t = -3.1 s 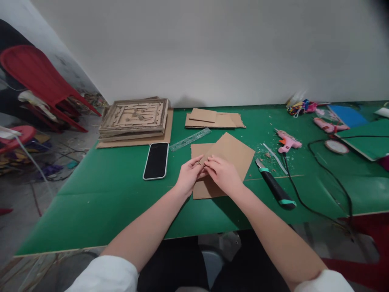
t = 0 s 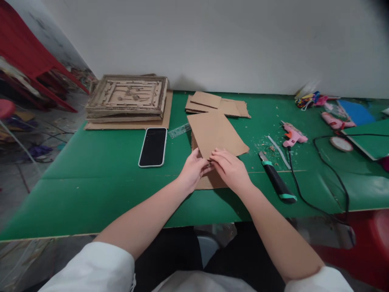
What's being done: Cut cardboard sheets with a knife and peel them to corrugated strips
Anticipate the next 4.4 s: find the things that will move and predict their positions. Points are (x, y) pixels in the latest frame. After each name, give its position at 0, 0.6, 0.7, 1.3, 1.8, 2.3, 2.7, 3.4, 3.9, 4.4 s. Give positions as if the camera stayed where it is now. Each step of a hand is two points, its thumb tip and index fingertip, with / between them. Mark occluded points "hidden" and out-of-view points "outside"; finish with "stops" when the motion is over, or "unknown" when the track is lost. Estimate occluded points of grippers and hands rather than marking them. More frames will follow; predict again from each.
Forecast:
left hand: (213, 162)/(211, 147) (212, 162)/(207, 149) (212, 161)/(205, 148) (214, 161)/(207, 150) (170, 135)/(156, 125) (174, 139)/(157, 125) (217, 156)/(215, 146) (211, 162)/(210, 149) (211, 159)/(208, 148) (209, 159)/(208, 150)

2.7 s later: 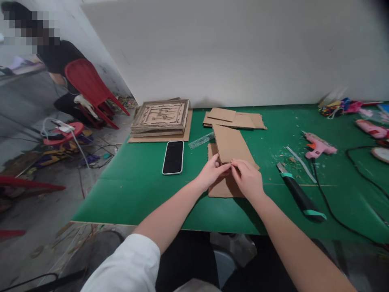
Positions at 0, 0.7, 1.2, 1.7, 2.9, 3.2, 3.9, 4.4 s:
left hand: (231, 164)/(229, 155) (226, 170)/(225, 158) (225, 167)/(223, 157) (224, 167)/(223, 159) (227, 168)/(228, 165) (227, 169)/(229, 163) (226, 166)/(226, 165) (228, 166)/(227, 159)

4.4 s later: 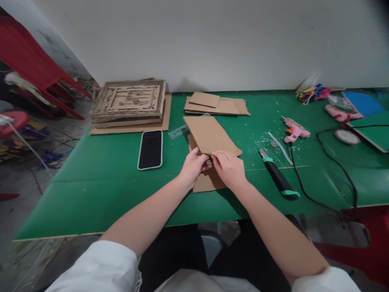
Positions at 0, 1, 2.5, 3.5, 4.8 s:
left hand: (212, 157)/(211, 149) (206, 152)/(207, 145) (166, 142)/(149, 130) (162, 176)/(149, 161) (207, 153)/(205, 146)

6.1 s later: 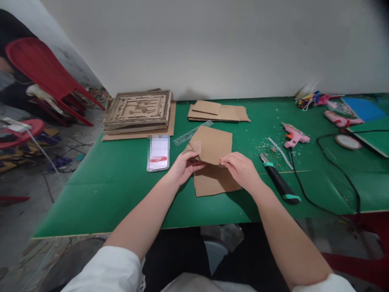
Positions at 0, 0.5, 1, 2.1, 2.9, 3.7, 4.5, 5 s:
brown corrugated cardboard sheet: (211, 147) (212, 145) (212, 145) (215, 145) (214, 144) (216, 144) (212, 145) (211, 136)
left hand: (198, 153)/(202, 149) (199, 154)/(202, 149) (200, 155)/(203, 150) (204, 156)/(207, 151) (207, 157)/(209, 152) (209, 160)/(212, 156) (204, 162)/(207, 156) (203, 164)/(203, 157)
right hand: (224, 162)/(221, 165) (220, 165)/(216, 160) (220, 169)/(215, 165) (221, 164)/(217, 164) (221, 162)/(217, 165) (219, 162)/(216, 164) (221, 164)/(217, 164) (214, 167)/(211, 166)

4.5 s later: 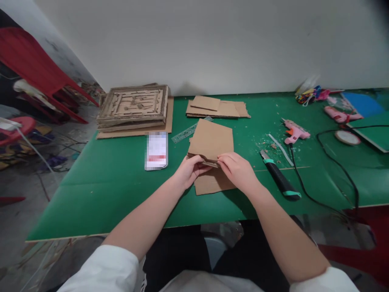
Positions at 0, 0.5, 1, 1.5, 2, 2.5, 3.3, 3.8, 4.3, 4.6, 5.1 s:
brown corrugated cardboard sheet: (212, 142) (211, 132) (228, 127) (230, 132) (227, 136) (227, 129) (227, 146) (229, 147) (232, 149) stops
left hand: (204, 160)/(207, 153) (203, 162)/(203, 154) (203, 156)/(195, 146) (213, 162)/(207, 147) (220, 169)/(213, 151) (216, 166)/(215, 156) (218, 167)/(217, 158) (214, 166)/(213, 155) (213, 166)/(212, 158) (213, 165)/(210, 159) (211, 163)/(204, 143)
right hand: (221, 162)/(218, 162) (214, 164)/(211, 164) (244, 142)/(245, 136) (229, 149)/(225, 147) (229, 147)/(225, 147) (223, 157)/(225, 171) (220, 163)/(217, 164) (216, 165)/(213, 166) stops

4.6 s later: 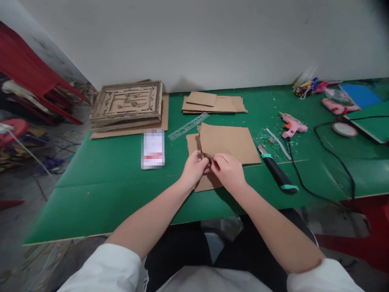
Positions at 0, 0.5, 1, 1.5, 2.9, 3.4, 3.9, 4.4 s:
brown corrugated cardboard sheet: (229, 146) (228, 146) (229, 141) (229, 140) (235, 133) (235, 134) (224, 138) (220, 143)
left hand: (210, 162)/(207, 156) (208, 160)/(201, 140) (212, 161)/(203, 138) (213, 160)/(203, 137) (217, 162)/(213, 142) (216, 163)/(213, 143) (215, 158)/(211, 145) (198, 145)/(196, 136)
right hand: (214, 160)/(214, 164) (212, 161)/(212, 162) (213, 158)/(213, 159) (215, 155)/(216, 159) (219, 154)/(216, 152) (218, 151)/(216, 150) (215, 155)/(216, 157) (208, 169)/(210, 170)

